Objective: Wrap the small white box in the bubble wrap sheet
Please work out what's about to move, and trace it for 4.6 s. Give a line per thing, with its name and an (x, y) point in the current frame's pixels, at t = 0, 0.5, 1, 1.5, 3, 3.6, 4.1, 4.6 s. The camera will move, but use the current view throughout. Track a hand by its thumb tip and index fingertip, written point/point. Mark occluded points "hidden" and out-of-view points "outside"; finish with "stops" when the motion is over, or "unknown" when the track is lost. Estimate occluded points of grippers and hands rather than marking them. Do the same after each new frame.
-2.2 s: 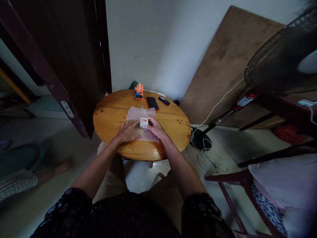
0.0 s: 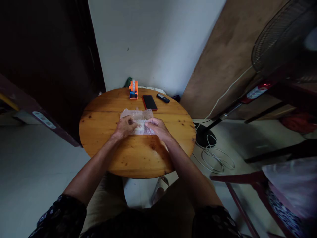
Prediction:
small white box: (140, 126) (138, 135) (138, 135) (138, 135) (132, 135) hidden hidden hidden
bubble wrap sheet: (139, 123) (138, 128) (138, 129) (137, 128) (131, 128) (138, 128) (141, 128) (144, 129)
left hand: (137, 124)/(133, 125) (135, 132)/(133, 130) (137, 131)/(137, 128) (137, 131)/(137, 129) (121, 133)/(119, 134) (135, 130)/(133, 130) (135, 136)/(136, 138) unknown
right hand: (145, 124)/(146, 125) (142, 132)/(145, 133) (143, 132)/(146, 134) (146, 132)/(140, 131) (137, 136)/(132, 133) (136, 136)/(135, 128) (142, 139)/(139, 128) (154, 135)/(157, 129)

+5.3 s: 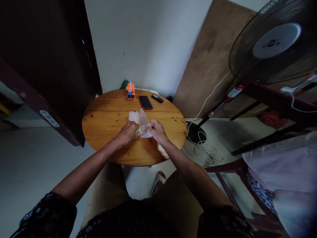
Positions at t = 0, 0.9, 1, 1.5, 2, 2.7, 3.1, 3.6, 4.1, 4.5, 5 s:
small white box: (142, 131) (137, 131) (137, 131) (137, 131) (136, 131) (137, 131) (137, 132) (136, 131) (137, 132) (137, 134) (135, 134)
bubble wrap sheet: (141, 125) (136, 125) (136, 125) (135, 124) (135, 125) (135, 125) (136, 123) (137, 122) (137, 129) (137, 132) (135, 133)
left hand: (138, 132)/(139, 133) (138, 132)/(140, 128) (137, 132)/(140, 126) (138, 128)/(135, 129) (136, 130)/(137, 124) (136, 131)/(140, 128) (137, 131)/(141, 128) (135, 131)/(138, 127) (136, 130)/(133, 122) (135, 132)/(134, 130) (133, 139)/(137, 131)
right hand: (147, 128)/(148, 119) (140, 126)/(139, 125) (141, 129)/(137, 125) (140, 132)/(134, 119) (143, 127)/(138, 118) (136, 119)/(138, 118) (133, 119)/(135, 118) (136, 118)/(136, 117) (140, 129)/(137, 128) (142, 133)/(137, 132) (141, 135)/(137, 135)

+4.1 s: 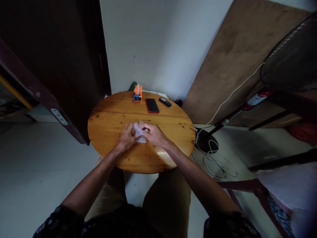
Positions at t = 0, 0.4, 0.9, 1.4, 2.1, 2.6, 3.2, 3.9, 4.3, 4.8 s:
left hand: (139, 134)/(137, 125) (137, 136)/(138, 133) (135, 144)/(140, 135) (138, 140)/(139, 135) (142, 131)/(142, 128) (142, 131)/(140, 126) (139, 133)/(139, 130) (139, 133)/(140, 132) stops
right hand: (143, 133)/(140, 132) (145, 138)/(140, 137) (143, 140)/(139, 139) (144, 140)/(138, 139) (142, 131)/(141, 127) (147, 134)/(148, 125) (143, 135)/(141, 129) (143, 136)/(142, 126) (144, 125)/(145, 125) (143, 130)/(144, 131)

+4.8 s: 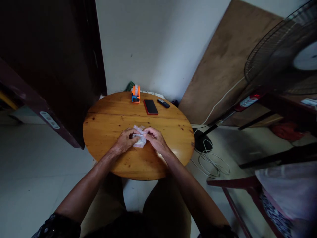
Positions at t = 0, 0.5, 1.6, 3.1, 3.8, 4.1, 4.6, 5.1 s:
small white box: (140, 140) (139, 140) (139, 135) stops
left hand: (139, 137)/(141, 135) (139, 137)/(136, 125) (141, 134)/(137, 126) (140, 134)/(138, 124) (138, 132)/(135, 123) (139, 132)/(136, 128) (138, 132)/(136, 129) (139, 132)/(136, 131)
right hand: (143, 134)/(144, 134) (142, 139)/(142, 135) (141, 126)/(141, 127) (140, 126)/(139, 126) (141, 128)/(137, 129) (141, 129)/(138, 130) (140, 134)/(137, 134) (149, 125)/(146, 126)

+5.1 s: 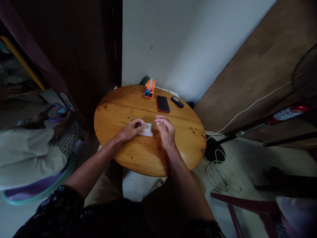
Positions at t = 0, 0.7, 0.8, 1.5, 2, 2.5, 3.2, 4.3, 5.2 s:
left hand: (147, 127)/(144, 126) (144, 126)/(144, 125) (144, 126)/(145, 124) (145, 126)/(145, 124) (140, 125)/(141, 122) (128, 184)/(133, 174) (138, 146)/(144, 140) (145, 132)/(149, 128) (147, 133)/(147, 121)
right hand: (158, 121)/(154, 122) (145, 129)/(143, 129) (145, 129)/(144, 128) (149, 126)/(146, 126) (154, 123)/(152, 124) (147, 126)/(148, 119) (150, 124)/(152, 117) (147, 117)/(147, 120) (150, 115)/(150, 116)

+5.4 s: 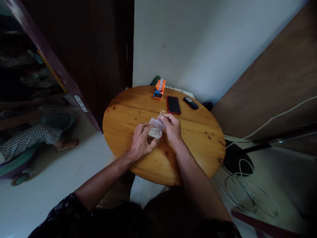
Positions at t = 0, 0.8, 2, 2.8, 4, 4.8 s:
small white box: (155, 133) (152, 138) (154, 141) (159, 144) (159, 144) (158, 136)
left hand: (154, 139)/(153, 125) (154, 141)/(154, 133) (154, 135)/(154, 131) (142, 127)/(142, 130) (153, 129)/(154, 130) (155, 141)/(158, 122)
right hand: (161, 116)/(159, 118) (162, 123)/(163, 117) (160, 125)/(159, 127) (172, 131)/(172, 120) (175, 127)/(176, 118) (175, 127)/(176, 119)

